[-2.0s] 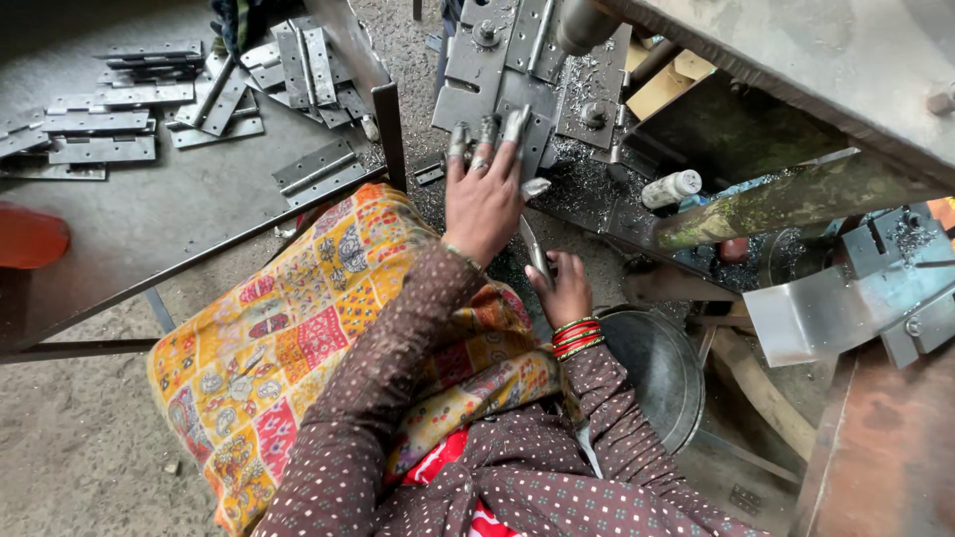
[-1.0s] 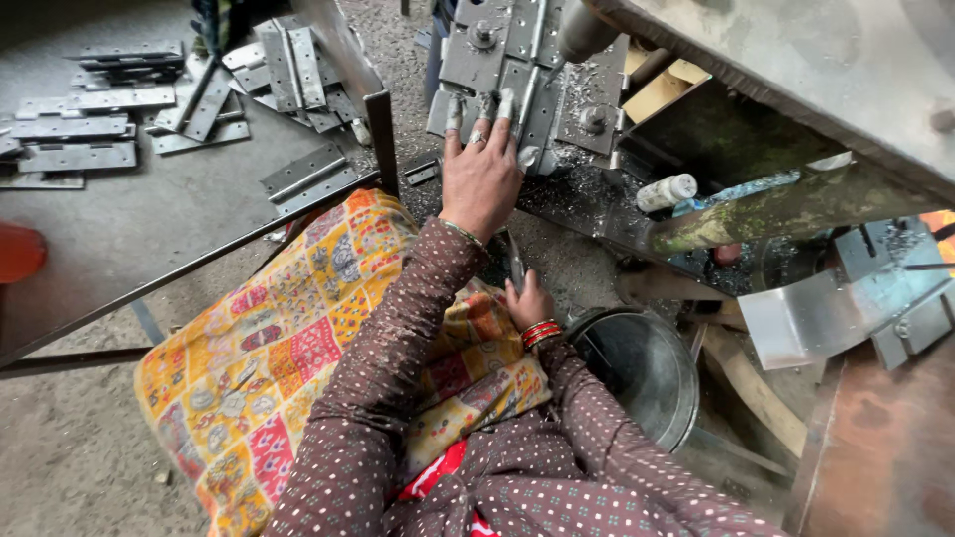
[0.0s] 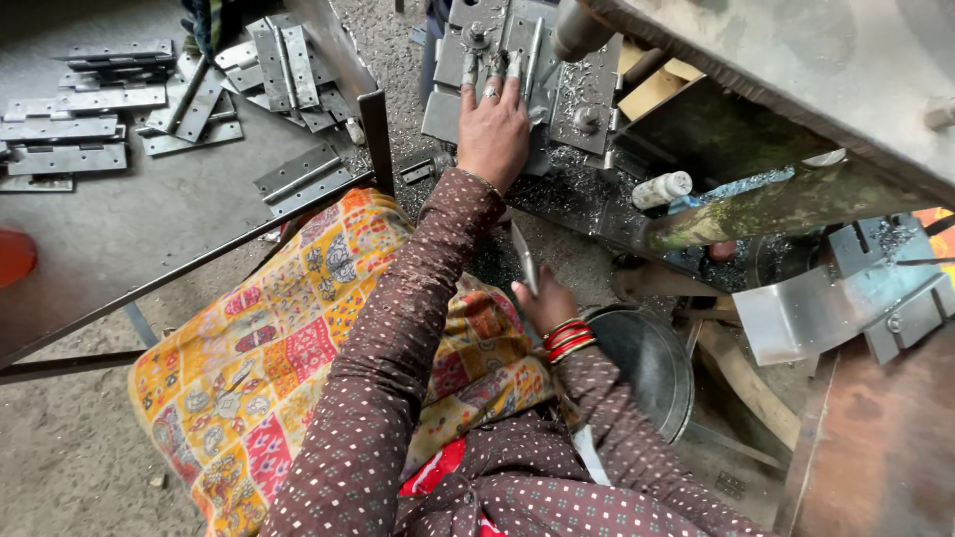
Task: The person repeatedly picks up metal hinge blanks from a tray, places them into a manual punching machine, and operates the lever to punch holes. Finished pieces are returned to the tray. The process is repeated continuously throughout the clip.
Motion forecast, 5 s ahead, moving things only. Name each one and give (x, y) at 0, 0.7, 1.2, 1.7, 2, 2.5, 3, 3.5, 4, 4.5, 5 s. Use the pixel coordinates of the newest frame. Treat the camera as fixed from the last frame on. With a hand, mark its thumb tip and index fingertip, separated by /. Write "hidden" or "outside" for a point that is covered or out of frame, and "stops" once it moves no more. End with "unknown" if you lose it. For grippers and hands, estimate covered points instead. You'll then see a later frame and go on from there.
steel hinge: (530, 63) (536, 40) (528, 125) (530, 106) (512, 123) (525, 112) (527, 118) (524, 85) (534, 67) (540, 35) (529, 42)
left hand: (526, 115)/(512, 97) (515, 92)/(516, 79) (517, 175)/(509, 157) (521, 146)/(518, 132) (507, 139)/(489, 99) (516, 144)/(508, 115) (511, 158)/(506, 134) (509, 143)/(503, 124) (514, 130)/(514, 120) (515, 102)/(520, 76) (339, 151)/(319, 118)
right hand: (515, 285)/(538, 280) (503, 282)/(522, 276) (546, 261)/(568, 248) (545, 263)/(563, 250) (542, 264)/(561, 251) (526, 273)/(555, 255) (512, 285)/(540, 267) (505, 285)/(530, 269) (500, 284)/(523, 270) (510, 283)/(537, 266) (536, 280)/(552, 274)

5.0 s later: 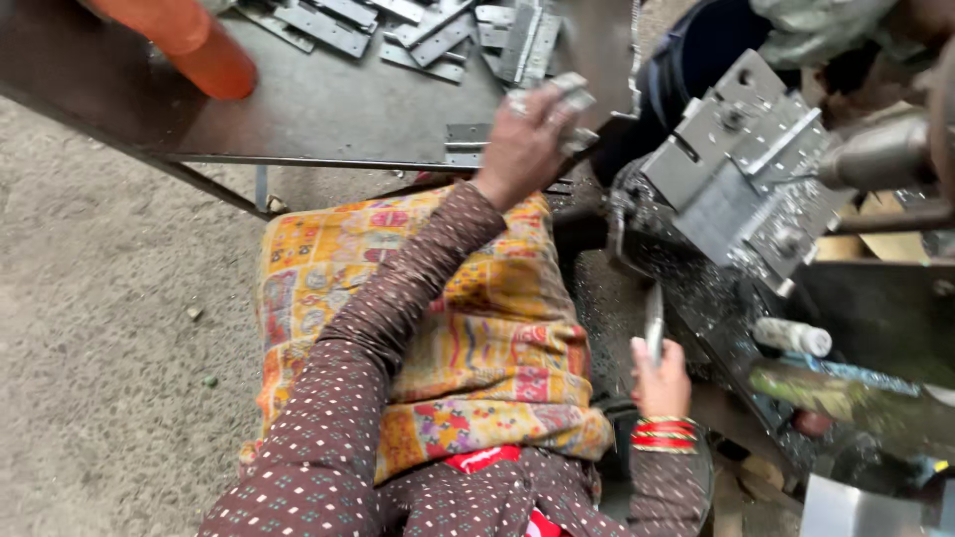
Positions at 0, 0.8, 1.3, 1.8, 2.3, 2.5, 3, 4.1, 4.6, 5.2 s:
metal machine lever handle: (654, 321) (669, 331) (660, 322) (651, 320) (653, 316) (650, 317) (646, 318) (611, 315) (608, 311) (605, 319)
steel hinge: hidden hidden (426, 87) (464, 55) (725, 176) (724, 188) (740, 207) (738, 200) (756, 178) (766, 175)
left hand: (564, 141)/(571, 106) (399, 1)/outside (398, 75)/(408, 58) (431, 29)/(426, 8) (686, 200)/(694, 158) (691, 218)/(692, 165) (713, 246)/(715, 212) (697, 238)/(700, 215) (699, 223)/(706, 202) (724, 204)/(716, 199)
right hand: (636, 346)/(649, 349) (642, 345)/(657, 348) (636, 340)/(659, 347) (627, 337)/(651, 341) (630, 335)/(658, 336) (629, 335)/(659, 335) (623, 335)/(654, 339) (592, 329)/(622, 328) stops

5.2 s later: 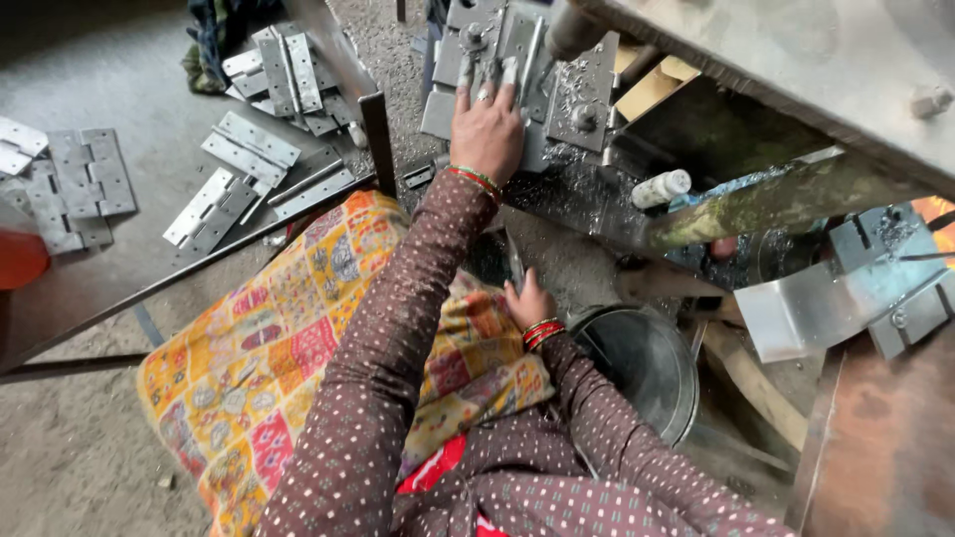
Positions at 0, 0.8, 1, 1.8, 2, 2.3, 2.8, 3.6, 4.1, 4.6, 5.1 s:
metal machine lever handle: (513, 260) (529, 246) (519, 255) (530, 243) (530, 243) (530, 243) (530, 243) (516, 256) (516, 251) (513, 251) (513, 259)
steel hinge: (530, 63) (528, 33) (533, 30) (521, 148) (527, 153) (510, 64) (495, 98) (519, 103) (523, 66) (528, 44) (532, 31)
left hand: (514, 110)/(509, 107) (507, 90)/(512, 79) (510, 78)/(514, 60) (508, 186)/(510, 166) (525, 163)/(496, 146) (496, 94)/(478, 93) (525, 156)/(478, 107) (517, 142)/(500, 120) (505, 136)/(501, 117) (511, 113)/(509, 98) (518, 95)/(516, 77)
right hand: (506, 275)/(529, 261) (518, 281)/(544, 274) (508, 279)/(532, 271) (552, 242)/(578, 230) (551, 246)/(574, 234) (551, 249)/(571, 236) (547, 250)/(564, 238) (508, 276)/(535, 260) (504, 272)/(527, 259) (502, 273)/(522, 265) (507, 279)/(529, 271)

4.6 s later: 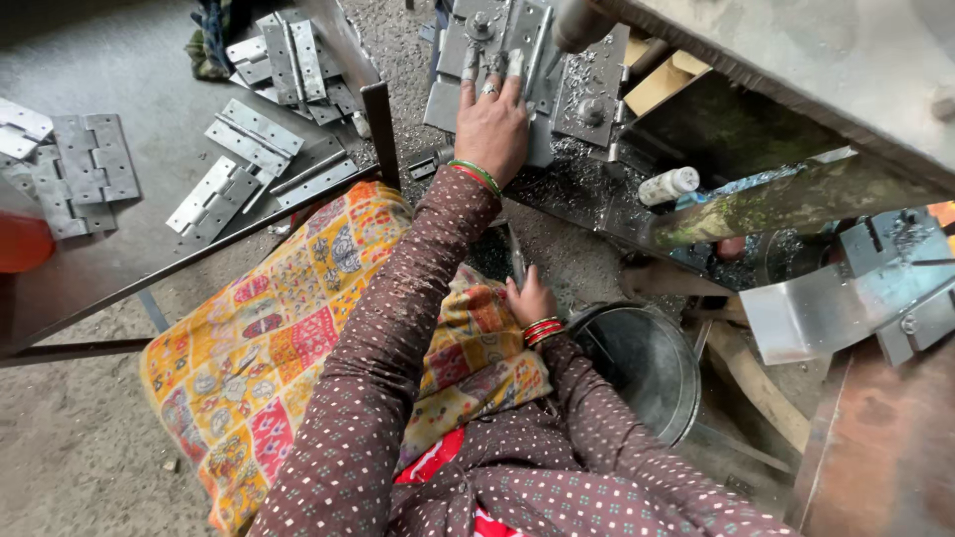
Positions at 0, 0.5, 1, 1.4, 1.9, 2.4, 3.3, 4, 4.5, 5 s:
metal machine lever handle: (515, 257) (515, 265) (529, 247) (534, 247) (534, 247) (531, 249) (528, 249) (519, 259) (528, 250) (535, 245)
steel hinge: (534, 52) (539, 40) (534, 31) (534, 31) (534, 31) (534, 31) hidden hidden hidden hidden
steel hinge: (254, 137) (254, 137) (254, 137) (254, 130) (295, 120) (527, 114) (530, 77) (529, 79) (539, 53) (542, 41)
left hand: (516, 120)/(514, 105) (523, 102)/(522, 84) (327, 129)/(262, 102) (274, 144)/(272, 123) (300, 164)/(307, 146) (512, 171)/(512, 145) (518, 133)/(515, 114) (516, 128)/(513, 104) (533, 106)/(524, 98) (519, 100)/(520, 93)
right hand: (503, 279)/(524, 271) (508, 284)/(530, 276) (527, 273)/(543, 272) (522, 275)/(544, 272) (522, 272)/(547, 260) (518, 274)/(548, 260) (521, 280)/(549, 263) (512, 276)/(534, 264) (521, 280)/(544, 276) (525, 288)/(558, 272)

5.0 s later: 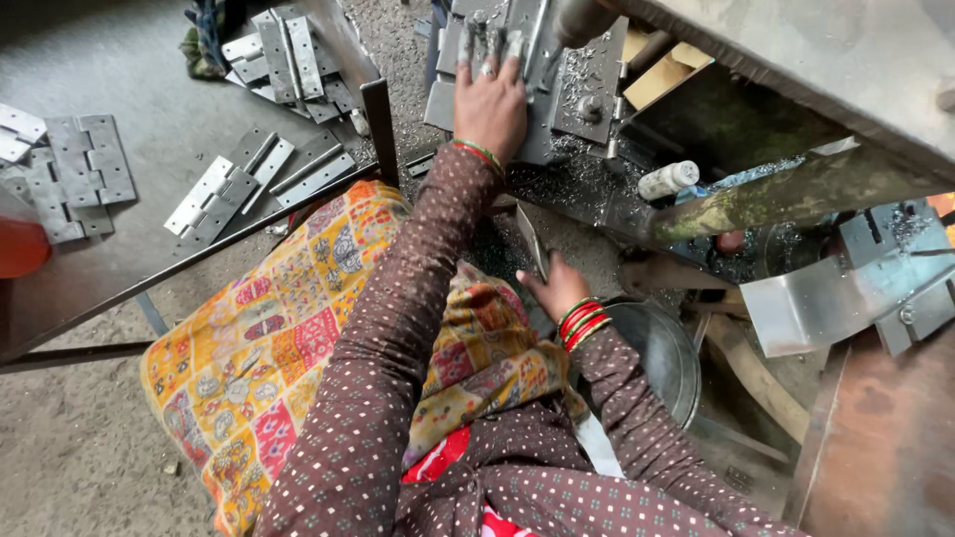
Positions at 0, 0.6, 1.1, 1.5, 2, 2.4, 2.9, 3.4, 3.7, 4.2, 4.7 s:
metal machine lever handle: (533, 243) (529, 236) (530, 246) (530, 246) (530, 246) (528, 242) (526, 254) (515, 257) (526, 252) (529, 244) (533, 252)
steel hinge: (534, 37) (529, 60) (541, 177) (517, 61) (509, 120) (520, 104) (525, 103) (522, 81) (530, 54) (527, 40) (527, 29)
left hand: (512, 98)/(513, 91) (516, 116)/(515, 112) (531, 189)/(501, 172) (522, 76)/(509, 83) (512, 159)/(468, 116) (510, 150)/(502, 119) (509, 150)/(504, 126) (505, 145)/(500, 126) (518, 108)/(515, 92) (524, 90)/(514, 77) (462, 161)/(458, 120)
right hand: (523, 286)/(556, 269) (542, 258)/(566, 247) (547, 251)/(574, 236) (547, 253)/(571, 237) (545, 255)/(570, 239) (532, 261)/(559, 242) (518, 285)/(545, 267) (505, 280)/(532, 263) (519, 280)/(543, 266) (519, 286)/(541, 284) (517, 282)/(536, 272)

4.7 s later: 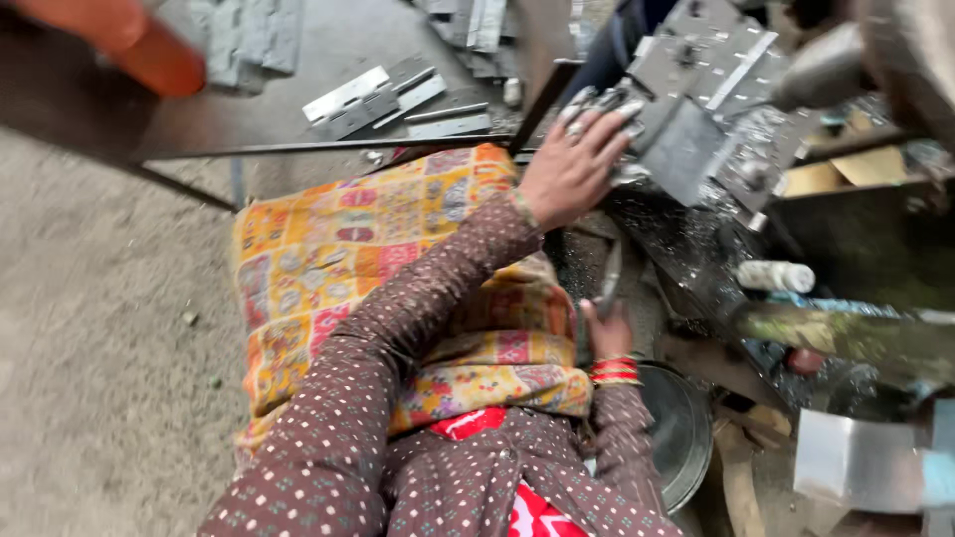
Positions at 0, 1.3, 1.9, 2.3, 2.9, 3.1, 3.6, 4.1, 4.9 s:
metal machine lever handle: (610, 276) (619, 269) (620, 267) (617, 267) (608, 267) (582, 271) (585, 273) (605, 266) (577, 274)
steel hinge: (352, 103) (496, 65) (681, 139) (686, 130) (689, 130) (689, 132) (690, 111) (711, 88) (716, 71)
left hand: (607, 164)/(624, 124) (457, 70)/(456, 23) (660, 195)/(658, 153) (653, 170)/(664, 137) (654, 167)/(659, 142) (656, 168)/(664, 139) (662, 144)/(671, 117) (681, 138)/(680, 119) (673, 111)/(683, 99)
right hand: (582, 297)/(602, 296) (601, 285)/(624, 284) (595, 289)/(629, 283) (591, 293)/(624, 286) (581, 295)/(608, 291) (567, 284)/(589, 286) (573, 290)/(605, 284) (581, 296)/(608, 296) (563, 288)/(583, 293)

